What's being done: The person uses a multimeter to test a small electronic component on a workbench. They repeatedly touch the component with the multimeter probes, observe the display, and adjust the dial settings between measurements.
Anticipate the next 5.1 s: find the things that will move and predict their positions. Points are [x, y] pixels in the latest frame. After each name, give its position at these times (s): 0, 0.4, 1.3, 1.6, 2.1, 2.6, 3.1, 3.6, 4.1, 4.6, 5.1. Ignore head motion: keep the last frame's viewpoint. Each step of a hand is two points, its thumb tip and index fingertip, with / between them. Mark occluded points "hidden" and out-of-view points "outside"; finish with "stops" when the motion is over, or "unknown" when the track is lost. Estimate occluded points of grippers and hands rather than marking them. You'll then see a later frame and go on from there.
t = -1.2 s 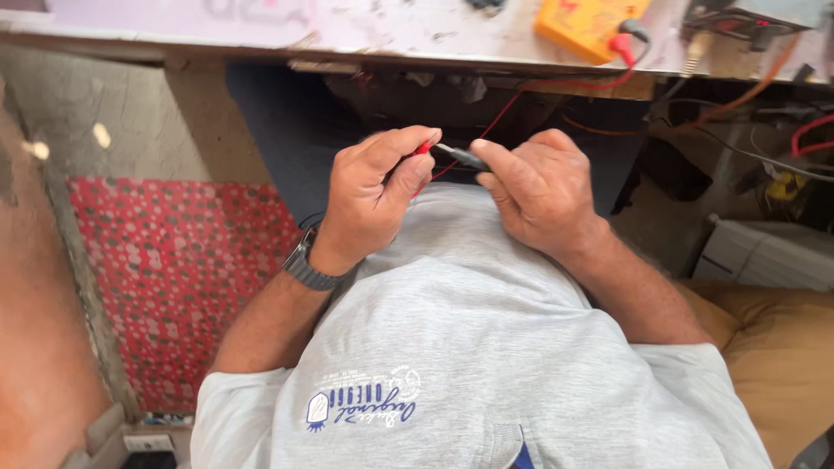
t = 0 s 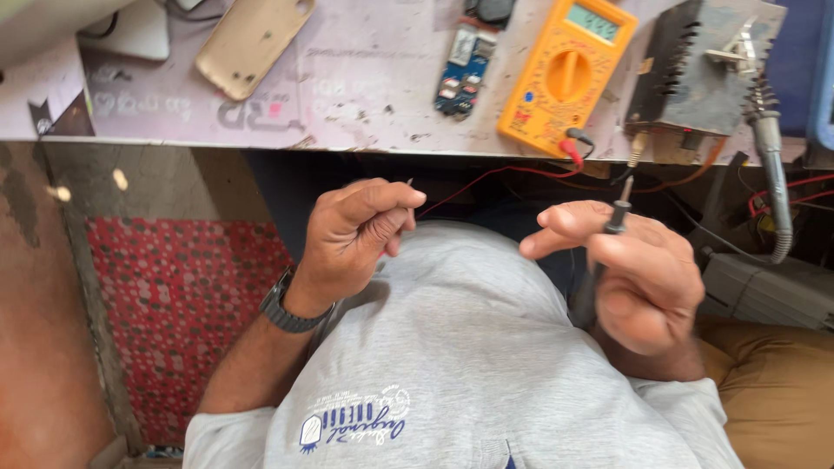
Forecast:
red multimeter probe: hidden [345, 220] [290, 105] [298, 65] [304, 39] [307, 44] [308, 46] [307, 43] [307, 43] [273, 44] [273, 49]
black multimeter probe: [606, 245] [444, 204] [404, 121] [402, 90] [412, 68] [411, 68] [406, 68] [404, 71] [402, 67] [368, 64] [369, 71]
left hand: [393, 210]/[415, 191] [364, 198]/[349, 162] [330, 93]/[309, 74] [335, 54]/[320, 33] [348, 31]/outside [348, 33]/[330, 5] [341, 36]/[332, 9] [348, 34]/[335, 3] [343, 33]/[333, 5] [318, 39]/[307, 8] [320, 44]/[307, 19]
right hand: [597, 274]/[597, 240] [426, 218]/[430, 197] [382, 96]/[377, 80] [384, 72]/[381, 51] [390, 54]/[393, 32] [386, 54]/[392, 37] [380, 52]/[386, 35] [380, 56]/[383, 36] [378, 56]/[380, 34] [352, 63]/[352, 31] [352, 73]/[355, 42]

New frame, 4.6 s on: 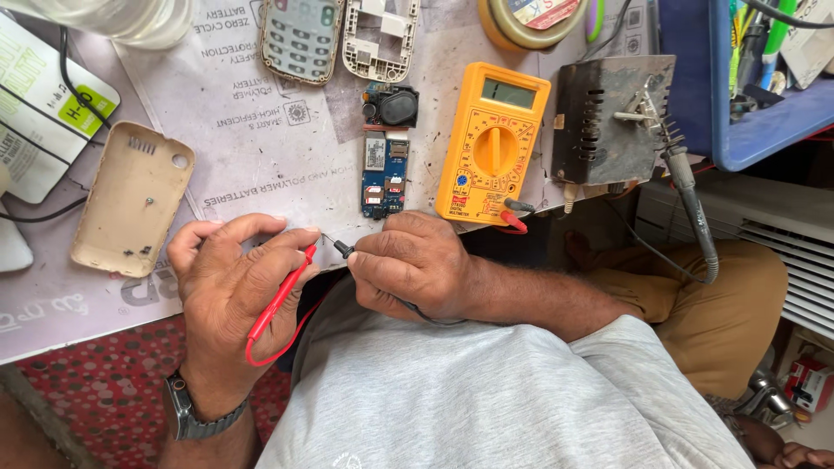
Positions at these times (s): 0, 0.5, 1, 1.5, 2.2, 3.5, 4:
red multimeter probe: [280, 296] [280, 297] [281, 296] [291, 269] stops
black multimeter probe: [374, 278] [375, 280] [375, 279] [396, 261] stops
left hand: [316, 263]/[301, 250] [319, 267]/[303, 256] [318, 263]/[305, 253] [321, 243]/[308, 217] [316, 239]/[308, 217] [319, 239]/[309, 219] [323, 237]/[308, 220]
right hand: [354, 271]/[354, 260] [356, 277]/[358, 266] [354, 276]/[359, 264] [364, 239]/[371, 237] [362, 240]/[368, 235] stops

